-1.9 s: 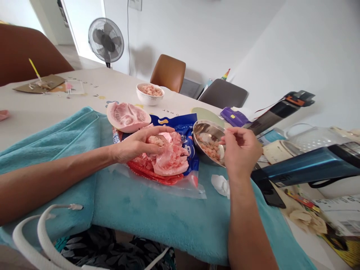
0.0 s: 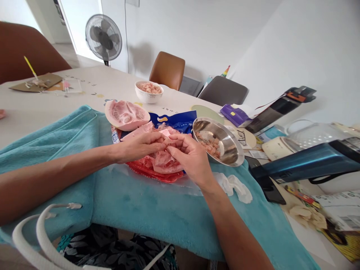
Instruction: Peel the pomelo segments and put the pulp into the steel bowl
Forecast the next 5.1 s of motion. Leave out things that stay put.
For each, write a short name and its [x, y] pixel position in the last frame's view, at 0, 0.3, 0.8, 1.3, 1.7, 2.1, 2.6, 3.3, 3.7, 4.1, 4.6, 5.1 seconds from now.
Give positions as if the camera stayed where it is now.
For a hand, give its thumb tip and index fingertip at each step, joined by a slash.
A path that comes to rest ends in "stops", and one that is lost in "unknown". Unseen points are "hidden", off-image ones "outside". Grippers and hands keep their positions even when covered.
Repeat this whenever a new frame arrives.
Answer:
pink pomelo segment: [164, 140] [164, 142] [164, 141] [162, 143] [157, 139] [158, 139] [159, 141] [160, 145] [159, 142] [158, 141] stops
left hand: [171, 145]/[165, 152] [168, 148]/[170, 152] [169, 144]/[163, 151] [168, 152]/[163, 147] [163, 153]/[162, 142] [165, 152]/[163, 143] [167, 152]/[168, 141] [166, 151]/[177, 143] [167, 152]/[173, 139] [166, 151]/[170, 141] [166, 150]/[168, 139] [166, 152]/[169, 142]
right hand: [168, 147]/[166, 139] [169, 146]/[164, 146] [172, 143]/[173, 145] [173, 144]/[170, 144] [178, 139]/[178, 139] [229, 127]/[226, 124] [222, 127]/[216, 132] [165, 148]/[163, 147] [171, 144]/[168, 148] [171, 145]/[172, 149] [183, 139]/[183, 139] [228, 131]/[224, 133]

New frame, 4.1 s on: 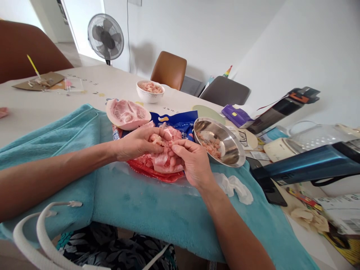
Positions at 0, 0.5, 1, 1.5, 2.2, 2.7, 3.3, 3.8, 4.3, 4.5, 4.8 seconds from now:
left hand: [166, 150]/[170, 141] [166, 149]/[169, 138] [166, 152]/[170, 141] [166, 153]/[166, 153] [169, 151]/[166, 153] [169, 150]/[173, 147] [164, 145]/[162, 141] [162, 147]/[162, 144] [168, 147]/[172, 147] [171, 144]/[169, 153] [171, 142]/[171, 147]
right hand: [171, 145]/[172, 149] [184, 139]/[184, 139] [230, 132]/[225, 134] [159, 150]/[153, 145] [172, 144]/[172, 145] [226, 131]/[219, 125] [228, 130]/[223, 139] [166, 147]/[165, 142] [166, 147]/[164, 145] [173, 147]/[167, 150] [174, 148]/[167, 154]

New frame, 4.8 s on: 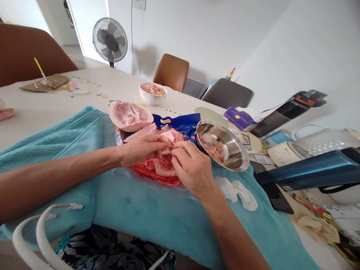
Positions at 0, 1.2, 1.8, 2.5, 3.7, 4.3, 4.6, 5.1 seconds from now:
left hand: [173, 145]/[174, 150] [172, 147]/[169, 154] [171, 151]/[161, 155] [174, 147]/[174, 153] [173, 145]/[167, 153] [173, 145]/[169, 149] [172, 144]/[168, 148] [172, 148]/[171, 152]
right hand: [176, 151]/[170, 157] [180, 148]/[175, 142] [167, 152]/[166, 144] [175, 149]/[172, 146] [181, 147]/[178, 153] [217, 133]/[214, 134] [230, 134]/[226, 136] [168, 153]/[167, 144]

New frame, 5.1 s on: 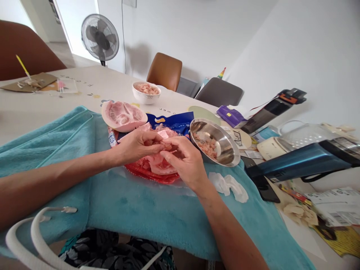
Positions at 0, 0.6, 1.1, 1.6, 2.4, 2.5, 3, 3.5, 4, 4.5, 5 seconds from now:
left hand: [166, 146]/[165, 150] [164, 148]/[163, 152] [167, 146]/[166, 149] [165, 142]/[164, 147] [166, 147]/[163, 146] [167, 148]/[162, 148] [165, 152]/[161, 150] [166, 150]/[162, 147] [167, 146]/[161, 143] [165, 150]/[162, 151] [166, 146]/[162, 148]
right hand: [163, 151]/[161, 143] [164, 147]/[167, 149] [175, 140]/[177, 142] [219, 133]/[215, 130] [224, 127]/[218, 128] [208, 130]/[204, 129] [160, 152]/[162, 146] [167, 146]/[167, 144] [169, 146]/[169, 144] [164, 148]/[164, 146] [165, 148]/[166, 145]

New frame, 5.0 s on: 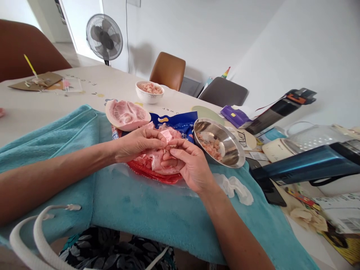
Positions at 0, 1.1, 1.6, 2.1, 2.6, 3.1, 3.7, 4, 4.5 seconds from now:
pink pomelo segment: [165, 145] [165, 148] [160, 139] [159, 141] [163, 141] [163, 143] [164, 145] stops
left hand: [170, 146]/[166, 148] [168, 152]/[160, 155] [168, 136]/[159, 146] [161, 145]/[166, 144] [169, 144]/[167, 143] [170, 147]/[170, 145] [169, 148]/[171, 148] [166, 150]/[168, 148] [161, 150]/[166, 150]
right hand: [170, 148]/[170, 145] [170, 149]/[173, 149] [188, 141]/[192, 138] [223, 136]/[222, 137] [225, 138]/[222, 131] [164, 151]/[158, 139] [172, 146]/[164, 144] [170, 144]/[166, 143] [169, 146]/[168, 145]

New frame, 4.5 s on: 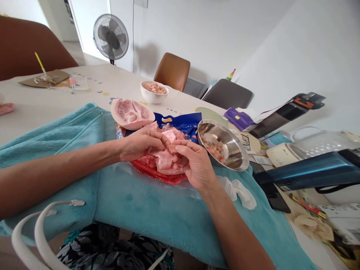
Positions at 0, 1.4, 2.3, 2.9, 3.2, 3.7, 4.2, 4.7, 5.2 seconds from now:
pink pomelo segment: [168, 146] [172, 144] [168, 143] [166, 140] [163, 137] [166, 136] [168, 138] [165, 138] [165, 138]
left hand: [165, 150]/[170, 150] [173, 144]/[170, 148] [174, 147]/[171, 149] [171, 146]/[174, 146] [167, 144]/[163, 141] [172, 141]/[168, 141] [172, 143]/[172, 141] [171, 142]/[171, 140] [169, 140]/[168, 140]
right hand: [174, 146]/[172, 145] [178, 142]/[177, 141] [172, 141]/[170, 140] [173, 141]/[172, 141] [179, 139]/[179, 139] [184, 138]/[183, 138] [181, 141]/[182, 139] [225, 129]/[224, 128] [209, 132]/[204, 134]

